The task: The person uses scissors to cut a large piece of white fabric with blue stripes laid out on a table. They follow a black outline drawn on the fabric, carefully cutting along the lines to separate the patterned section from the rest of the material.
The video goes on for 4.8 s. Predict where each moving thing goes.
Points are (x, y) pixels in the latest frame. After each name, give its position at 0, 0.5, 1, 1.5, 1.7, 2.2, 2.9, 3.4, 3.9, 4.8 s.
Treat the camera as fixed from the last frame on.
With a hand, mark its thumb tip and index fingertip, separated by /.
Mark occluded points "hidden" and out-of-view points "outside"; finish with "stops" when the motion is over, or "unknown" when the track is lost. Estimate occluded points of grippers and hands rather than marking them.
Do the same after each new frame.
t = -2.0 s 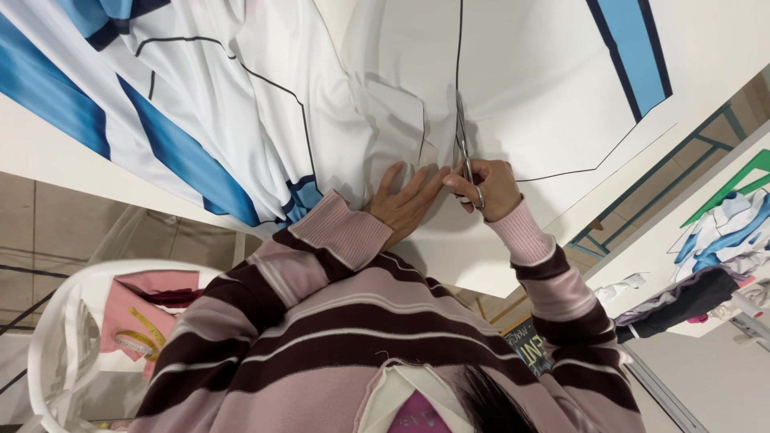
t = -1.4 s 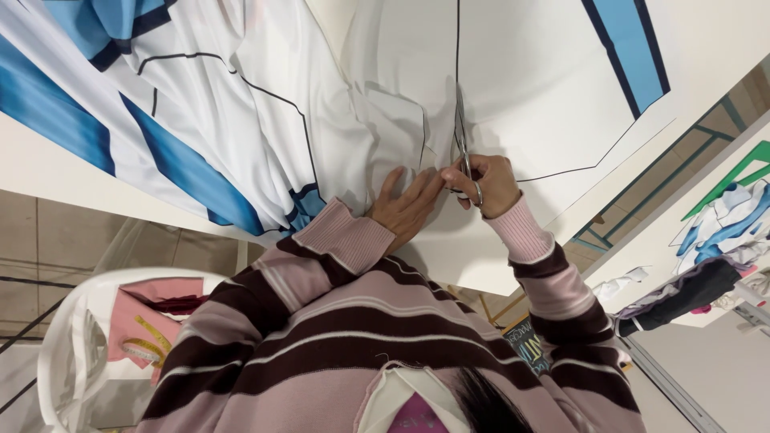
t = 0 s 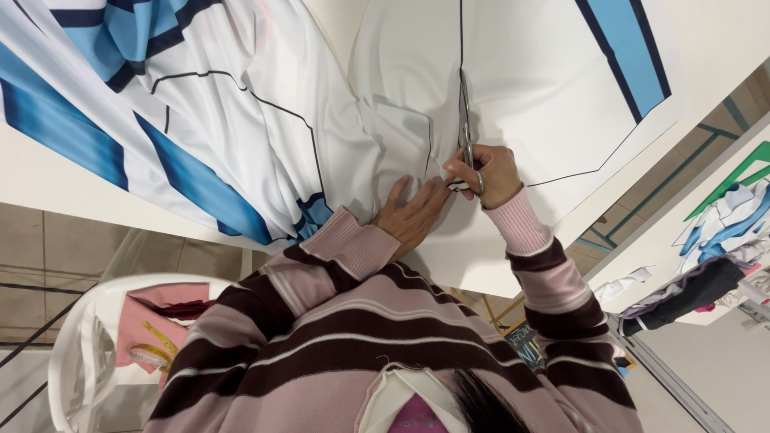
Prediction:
metal scissors: (467, 140) (471, 126) (476, 125) (477, 113) (478, 114) (482, 112) (483, 94) (485, 70) (483, 78) (572, 170)
white fabric panel with one blue stripe: (557, 79) (557, 79) (557, 79) (557, 79) (557, 79) (557, 79) (557, 79) (557, 79) (557, 79) (538, 84)
large white fabric with blue patterns: (205, 118) (205, 118) (205, 118) (212, 116) (212, 96) (212, 96) (212, 96) (212, 96) (212, 96) (179, 150)
left hand: (434, 209)/(446, 186) (435, 210)/(445, 187) (428, 195)/(448, 160) (413, 152)/(422, 113) (414, 151)/(422, 113) (415, 148)/(423, 112) (415, 144)/(421, 109) (417, 144)/(425, 109) (412, 147)/(416, 117) (369, 202)/(370, 180)
right hand: (446, 163)/(452, 172) (450, 147)/(453, 158) (452, 146)/(458, 158) (455, 132)/(460, 149) (455, 136)/(461, 147) (459, 136)/(466, 145) (457, 120)/(468, 133) (461, 95)/(467, 110) (459, 111)/(467, 120) (554, 181)/(564, 169)

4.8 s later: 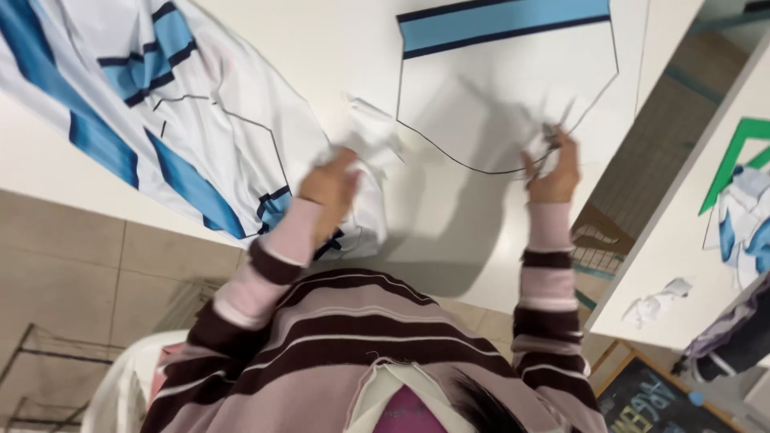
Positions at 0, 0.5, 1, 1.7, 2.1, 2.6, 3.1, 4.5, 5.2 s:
metal scissors: (550, 135) (427, 196) (405, 153) (412, 151) (413, 151) (417, 135) (418, 137) (428, 101) (430, 82)
white fabric panel with one blue stripe: (508, 75) (517, 61) stops
large white fabric with blue patterns: (199, 132) (172, 101) (178, 74) (184, 67) stops
left hand: (354, 175)/(355, 158) (372, 152)/(388, 125) (373, 128)/(378, 116) (373, 126)/(378, 113) (374, 132)/(378, 115) stops
right hand: (536, 148)/(543, 136) (416, 202)/(421, 197) (391, 164)/(393, 171) (394, 164)/(400, 174) (394, 163)/(401, 176) (399, 147)/(404, 160) (399, 151)/(409, 165) (412, 112)/(414, 133) (416, 94)/(416, 117)

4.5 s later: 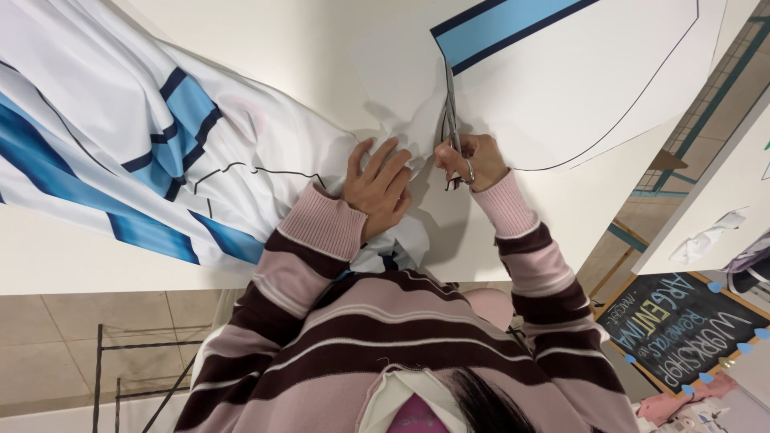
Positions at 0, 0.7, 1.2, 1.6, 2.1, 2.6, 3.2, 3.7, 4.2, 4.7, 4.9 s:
metal scissors: (455, 130) (456, 116) (454, 110) (454, 107) (465, 94) (472, 96) (468, 80) (468, 76) (458, 58) (496, 123) (466, 204)
white fabric panel with one blue stripe: (565, 75) (565, 75) (565, 75) (565, 75) (565, 75) (565, 75) (565, 75) (565, 75) (565, 75) (570, 58) (541, 71)
large white fabric with blue patterns: (188, 166) (188, 166) (188, 166) (188, 166) (188, 166) (188, 166) (188, 166) (188, 166) (188, 166) (169, 125) (155, 139)
left hand: (402, 186)/(405, 172) (400, 187)/(404, 172) (415, 169)/(411, 152) (413, 127)/(399, 69) (415, 128)/(405, 72) (416, 127)/(405, 70) (417, 129)/(407, 71) (420, 129)/(409, 72) (415, 136)/(434, 85) (361, 139)/(357, 92) (411, 149)/(413, 96)
right hand: (438, 148)/(442, 164) (442, 134)/(444, 155) (438, 129)/(441, 148) (437, 127)/(442, 144) (455, 124)/(458, 139) (456, 133)/(471, 135) (455, 118)/(465, 121) (454, 117)/(472, 121) (444, 102)/(460, 104) (477, 130)/(499, 108) (455, 202)/(471, 184)

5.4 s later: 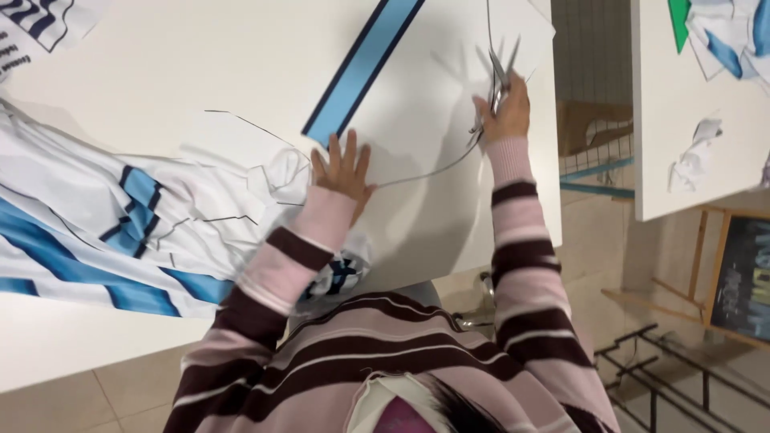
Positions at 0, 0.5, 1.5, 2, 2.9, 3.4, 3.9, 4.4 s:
metal scissors: (497, 91) (450, 47) (400, 240) (401, 236) (404, 238) (403, 233) (404, 234) (403, 227)
white fabric panel with one blue stripe: (421, 84) (431, 103) (414, 160) stops
left hand: (376, 188)/(366, 145) (383, 218)/(375, 201) (378, 219)/(362, 211) (380, 219)/(361, 212) (380, 217)/(361, 209) (384, 220)/(363, 212) stops
right hand: (475, 104)/(508, 78) (430, 60)/(458, 20) (392, 256)/(394, 259) (393, 255)/(398, 261) (394, 261)/(405, 265) (391, 253)/(403, 260) (393, 256)/(407, 262) (391, 247)/(403, 253)

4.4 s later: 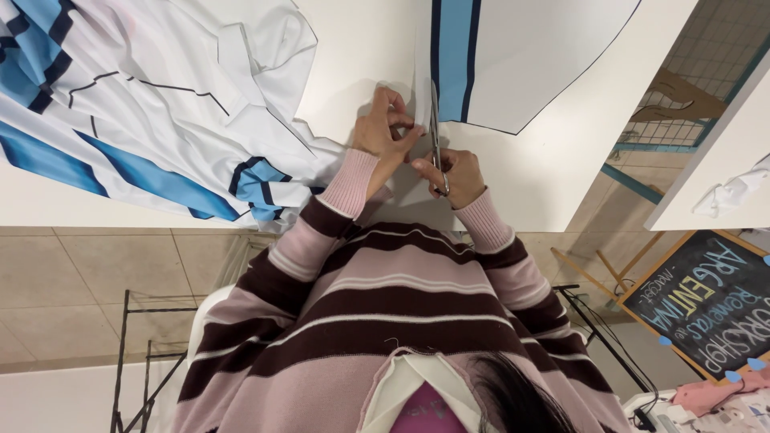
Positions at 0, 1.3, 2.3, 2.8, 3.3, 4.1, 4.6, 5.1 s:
metal scissors: (437, 142) (441, 128) (446, 104) (447, 95) (452, 79) (455, 69) (457, 63) (460, 43)
right hand: (415, 162)/(424, 174) (419, 148)/(432, 167) (423, 123)/(432, 144) (424, 114)/(435, 136) (426, 96)/(435, 125) (430, 87)/(439, 116) (429, 81)/(443, 111) (435, 60)/(443, 97)

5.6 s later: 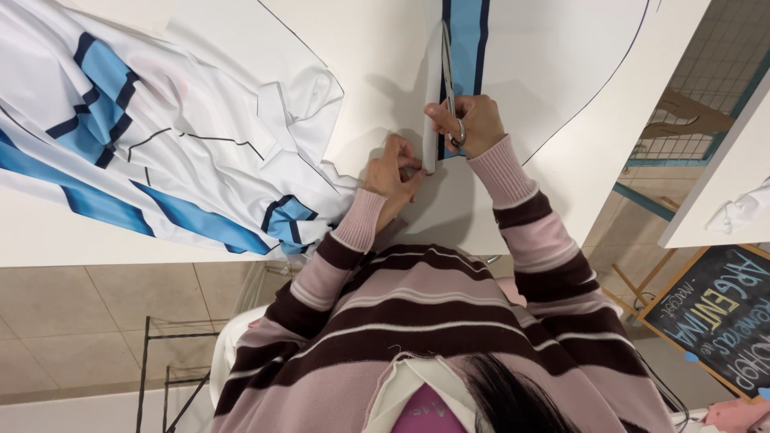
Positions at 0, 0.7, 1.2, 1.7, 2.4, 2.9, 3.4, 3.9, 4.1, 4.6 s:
metal scissors: (449, 87) (452, 72) (453, 58) (454, 56) (465, 184) (457, 209) (435, 173) (434, 167) (434, 167) (434, 155)
white fabric panel with one blue stripe: (529, 65) (529, 65) (529, 65) (529, 65) (518, 74) (501, 131) (507, 121) stops
left hand: (420, 172)/(406, 154) (422, 174)/(408, 157) (423, 176)/(410, 159) (424, 174)/(410, 158) (410, 176)/(403, 122) (390, 138)/(391, 121) (401, 182)/(399, 176) (403, 186)/(401, 182) (404, 187)/(402, 184) (409, 189)/(408, 184)
right hand: (426, 104)/(441, 131) (428, 87)/(444, 119) (430, 73)/(441, 107) (429, 69)/(446, 102) (459, 197)/(472, 171) (445, 226)/(452, 210) (424, 197)/(428, 200) (418, 193)/(432, 198) (418, 193)/(433, 199) (418, 181)/(433, 190)

